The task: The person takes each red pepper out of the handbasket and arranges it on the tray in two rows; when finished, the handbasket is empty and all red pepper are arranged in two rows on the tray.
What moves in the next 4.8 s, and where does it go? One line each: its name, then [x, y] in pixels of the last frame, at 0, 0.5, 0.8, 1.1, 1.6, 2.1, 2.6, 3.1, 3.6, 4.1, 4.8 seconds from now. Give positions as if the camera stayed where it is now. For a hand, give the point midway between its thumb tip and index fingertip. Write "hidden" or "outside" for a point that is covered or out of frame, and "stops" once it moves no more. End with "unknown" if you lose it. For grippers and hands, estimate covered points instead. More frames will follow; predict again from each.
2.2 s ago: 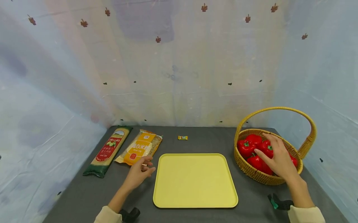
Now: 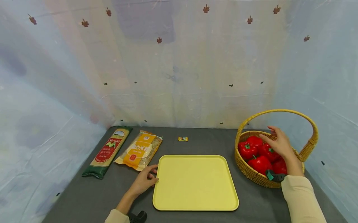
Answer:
red bell pepper: [269, 152] [269, 152] [269, 152] [269, 152] [269, 152] [269, 152] [269, 151] [270, 150] [272, 147] [267, 143] [241, 147]
right hand: [264, 131] [263, 135] [262, 137] [260, 138] [258, 142] [259, 144] [263, 151] [264, 149] [267, 141] [261, 137] [237, 143]

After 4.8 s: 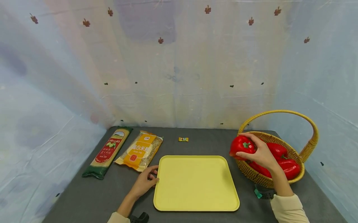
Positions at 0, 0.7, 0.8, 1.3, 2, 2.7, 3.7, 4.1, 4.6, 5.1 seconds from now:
red bell pepper: [242, 147] [219, 146] [215, 146] [194, 150] [178, 155] [175, 158] [170, 156] stops
right hand: [238, 144] [215, 143] [211, 143] [189, 148] [173, 154] [172, 157] [169, 156] [169, 155] [170, 156] [174, 154]

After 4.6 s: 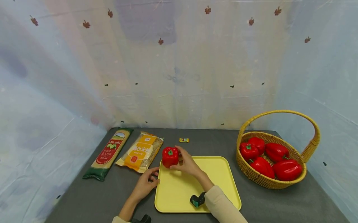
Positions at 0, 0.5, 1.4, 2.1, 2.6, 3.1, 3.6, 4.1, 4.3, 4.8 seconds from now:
right hand: [170, 157] [175, 154] [221, 149] [246, 139] [253, 134] [255, 132] [254, 133] [248, 141] [246, 144] [245, 149]

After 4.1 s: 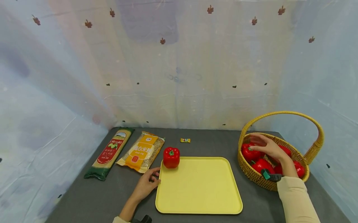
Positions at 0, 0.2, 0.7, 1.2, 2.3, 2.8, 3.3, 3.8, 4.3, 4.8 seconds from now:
red bell pepper: [251, 152] [251, 152] [250, 152] [250, 151] [255, 145] [240, 151] [219, 153] [207, 153] [200, 154] [197, 157]
right hand: [250, 142] [248, 145] [247, 150] [248, 148] [255, 138] [239, 147] [216, 150] [204, 151] [197, 151] [194, 154]

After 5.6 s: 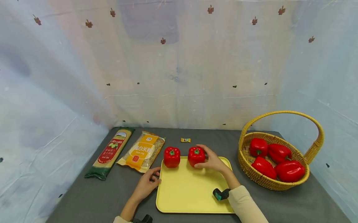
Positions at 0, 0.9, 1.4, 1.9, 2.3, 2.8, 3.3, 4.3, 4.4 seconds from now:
right hand: [194, 156] [194, 156] [195, 155] [200, 151] [211, 150] [239, 148] [255, 139] [257, 134] [257, 134]

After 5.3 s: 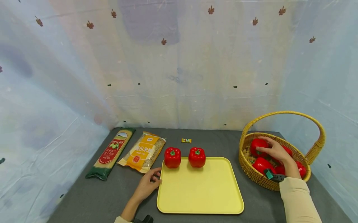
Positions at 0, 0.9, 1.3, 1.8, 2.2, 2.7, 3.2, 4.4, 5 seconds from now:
red bell pepper: [259, 147] [252, 152] [252, 153] [255, 147] [257, 141] [263, 144] [260, 147] [226, 150] [223, 155]
right hand: [257, 143] [253, 150] [253, 152] [254, 145] [259, 140] [265, 144] [263, 148] [228, 150] [224, 154]

